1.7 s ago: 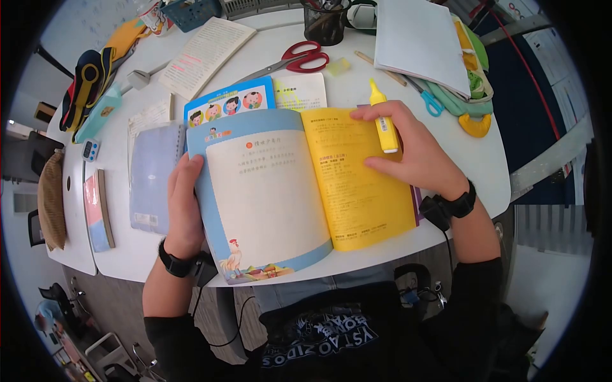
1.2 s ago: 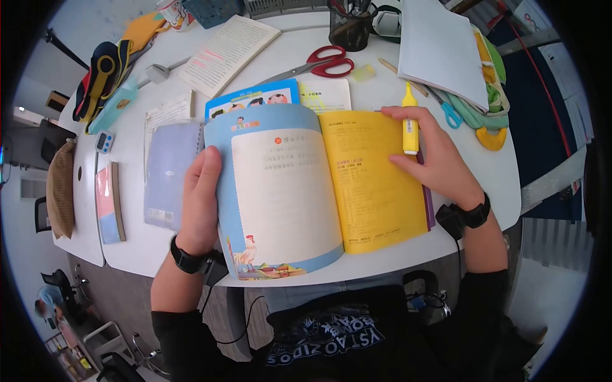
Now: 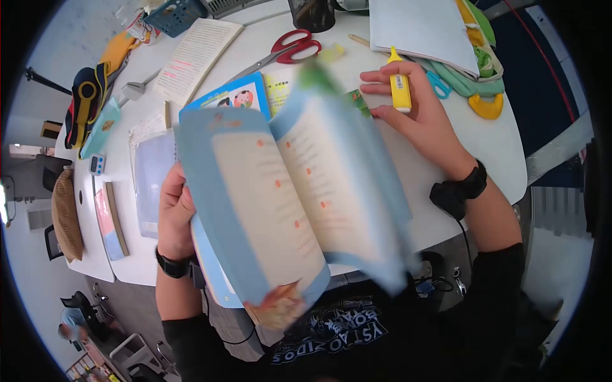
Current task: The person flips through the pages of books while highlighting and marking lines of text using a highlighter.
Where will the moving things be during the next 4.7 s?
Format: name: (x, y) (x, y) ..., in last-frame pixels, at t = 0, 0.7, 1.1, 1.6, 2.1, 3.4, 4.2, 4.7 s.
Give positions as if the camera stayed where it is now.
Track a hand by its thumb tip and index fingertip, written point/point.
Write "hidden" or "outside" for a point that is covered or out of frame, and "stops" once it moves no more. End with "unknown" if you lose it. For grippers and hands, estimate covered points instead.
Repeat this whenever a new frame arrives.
purple-covered children's poetry book: (292, 196) (292, 198) (283, 193) (295, 193) (286, 200) (330, 173) (321, 170) (295, 189)
yellow highlighter: (399, 84) (418, 86) (406, 87) (405, 84) (407, 85) (401, 85) (413, 92) (339, 247)
left hand: (190, 187)/(202, 174) (181, 182)/(197, 179) (157, 161)/(184, 130) (191, 174)/(227, 168) (160, 164)/(193, 157) (224, 185)/(226, 160) (255, 231)/(269, 206) (177, 258)/(269, 200)
right hand: (382, 110)/(382, 72) (411, 88)/(394, 69) (393, 92)/(388, 67) (392, 91)/(384, 71) (392, 91)/(385, 71) (389, 94)/(382, 65) (400, 100)/(392, 70) (347, 281)/(316, 264)

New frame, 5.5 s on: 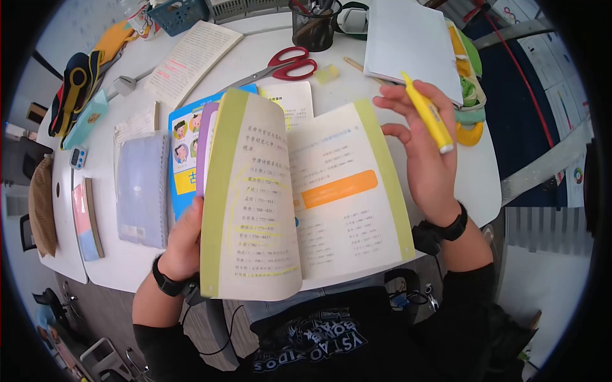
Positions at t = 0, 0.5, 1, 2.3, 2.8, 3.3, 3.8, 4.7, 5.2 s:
purple-covered children's poetry book: (296, 201) (294, 193) (280, 190) (272, 196) (269, 194) (273, 196) (272, 196) stops
yellow highlighter: (427, 115) (415, 109) (415, 104) (375, 141) (368, 148) (371, 151) (370, 162) (364, 179) (380, 139)
left hand: (191, 193)/(236, 188) (186, 185)/(232, 178) (169, 175)/(214, 168) (148, 204)/(184, 175) (177, 214)/(204, 188) (193, 222)/(210, 188) (198, 224)/(212, 187) (200, 223)/(213, 185) (201, 243)/(216, 200)
right hand: (416, 119)/(414, 81) (403, 111)/(398, 84) (412, 102)/(399, 82) (370, 149)/(362, 127) (362, 153)/(353, 134) (368, 151)/(363, 134) (368, 161)/(361, 144) (361, 185)/(351, 169) (379, 149)/(371, 121)

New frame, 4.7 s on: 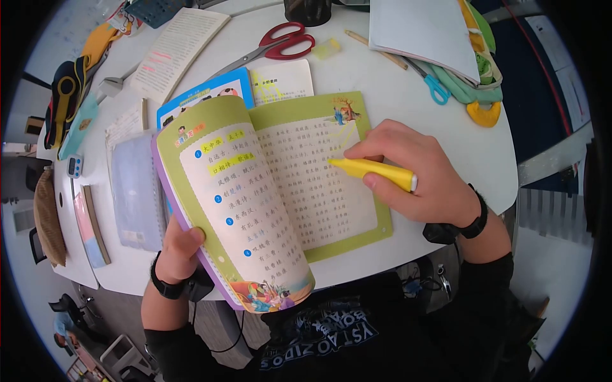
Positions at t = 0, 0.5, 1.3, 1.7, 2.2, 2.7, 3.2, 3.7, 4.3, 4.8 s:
purple-covered children's poetry book: (274, 193) (275, 196) (266, 194) (269, 191) (271, 193) (272, 192) (270, 191) (270, 189) (256, 183) (267, 180)
yellow highlighter: (376, 172) (394, 125) (368, 183) (375, 160) (375, 183) (389, 164) (393, 202) (409, 109) (371, 139) (382, 159)
left hand: (193, 231)/(208, 183) (199, 249)/(213, 199) (166, 217)/(205, 189) (176, 214)/(210, 187) (172, 209)/(212, 185) (175, 210)/(212, 184) (175, 209)/(212, 187) (178, 214)/(210, 188) (168, 199)/(190, 173) (207, 203)/(212, 148)
right hand: (372, 179)/(361, 160) (392, 136)/(383, 104) (366, 190)/(342, 177) (374, 169)/(355, 151) (374, 188)/(353, 178) (388, 170)/(370, 151) (387, 209)/(370, 197) (402, 118)/(395, 77) (368, 154)/(351, 121) (378, 171)/(369, 152)

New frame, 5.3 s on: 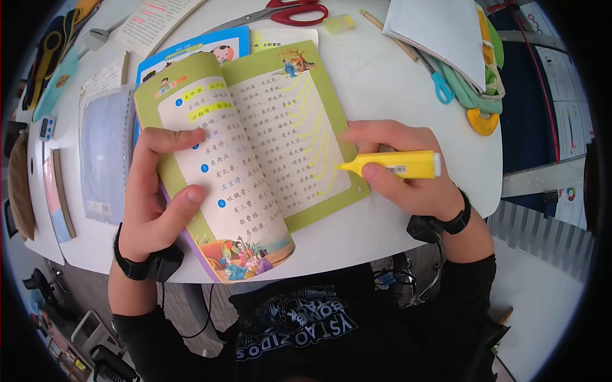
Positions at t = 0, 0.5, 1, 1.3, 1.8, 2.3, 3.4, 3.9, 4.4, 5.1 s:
yellow highlighter: (392, 165) (389, 168) (390, 168) (392, 171) (420, 134) (386, 131) (384, 188) (341, 219) (433, 113) (397, 114)
left hand: (201, 191)/(195, 137) (196, 191)/(229, 152) (193, 191)/(227, 152) (195, 190)/(228, 150) (178, 195)/(216, 145) (155, 160)/(160, 79) (200, 196)/(216, 164) (224, 202)/(237, 179) (188, 195)/(209, 183) (177, 198)/(198, 183)
right hand: (364, 172)/(357, 159) (357, 177)/(353, 163) (363, 166)/(360, 158) (366, 168)/(367, 161) (385, 137)/(382, 129) (376, 138)/(363, 108) (373, 256)/(346, 203) (331, 256)/(277, 211) (402, 136)/(420, 78) (352, 159)/(387, 88)

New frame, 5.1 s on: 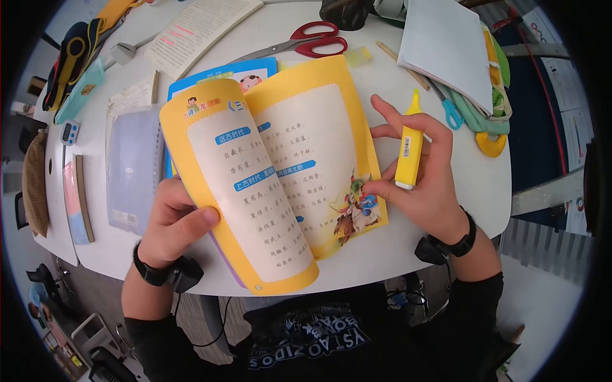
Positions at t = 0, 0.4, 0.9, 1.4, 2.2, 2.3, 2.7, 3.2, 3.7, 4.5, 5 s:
purple-covered children's poetry book: (279, 177) (285, 178) (295, 187) (284, 186) (297, 183) (297, 185) (301, 183) (291, 184) (303, 183) (290, 184) (287, 184)
yellow highlighter: (410, 143) (411, 152) (362, 262) (392, 189) (404, 156) (427, 168) (376, 217) (386, 147) (348, 259) (373, 145) (375, 148)
left hand: (212, 214)/(232, 202) (222, 217)/(242, 205) (246, 256)/(268, 231) (206, 220)/(237, 204) (238, 212)/(272, 194) (238, 214)/(270, 190) (245, 225)/(253, 207) (200, 211)/(224, 184) (220, 215)/(237, 155) (237, 229)/(277, 180) (244, 230)/(274, 178)
right hand: (370, 185)/(402, 121) (369, 186)/(400, 130) (352, 301)/(352, 274) (389, 223)/(367, 168) (383, 193)/(379, 144) (411, 220)/(392, 162) (356, 266)/(342, 234) (362, 184)/(376, 128) (349, 298)/(339, 274) (363, 156)/(354, 130) (370, 149)/(360, 128)

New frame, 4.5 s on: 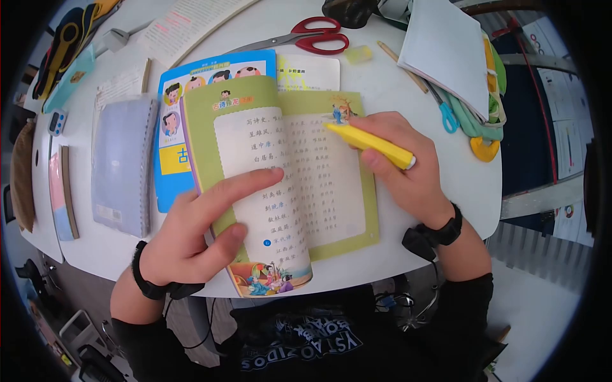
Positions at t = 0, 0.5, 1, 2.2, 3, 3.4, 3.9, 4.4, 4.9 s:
yellow highlighter: (373, 145) (375, 148) (376, 157) (386, 167) (376, 193) (377, 201) (385, 192) (384, 214) (379, 228)
right hand: (362, 156)/(355, 129) (370, 150)/(361, 128) (368, 159)/(360, 136) (379, 169)/(373, 148) (372, 193)/(365, 176) (373, 202)/(365, 188) (376, 198)/(370, 181) (375, 212)/(372, 198) (379, 229)/(367, 218)

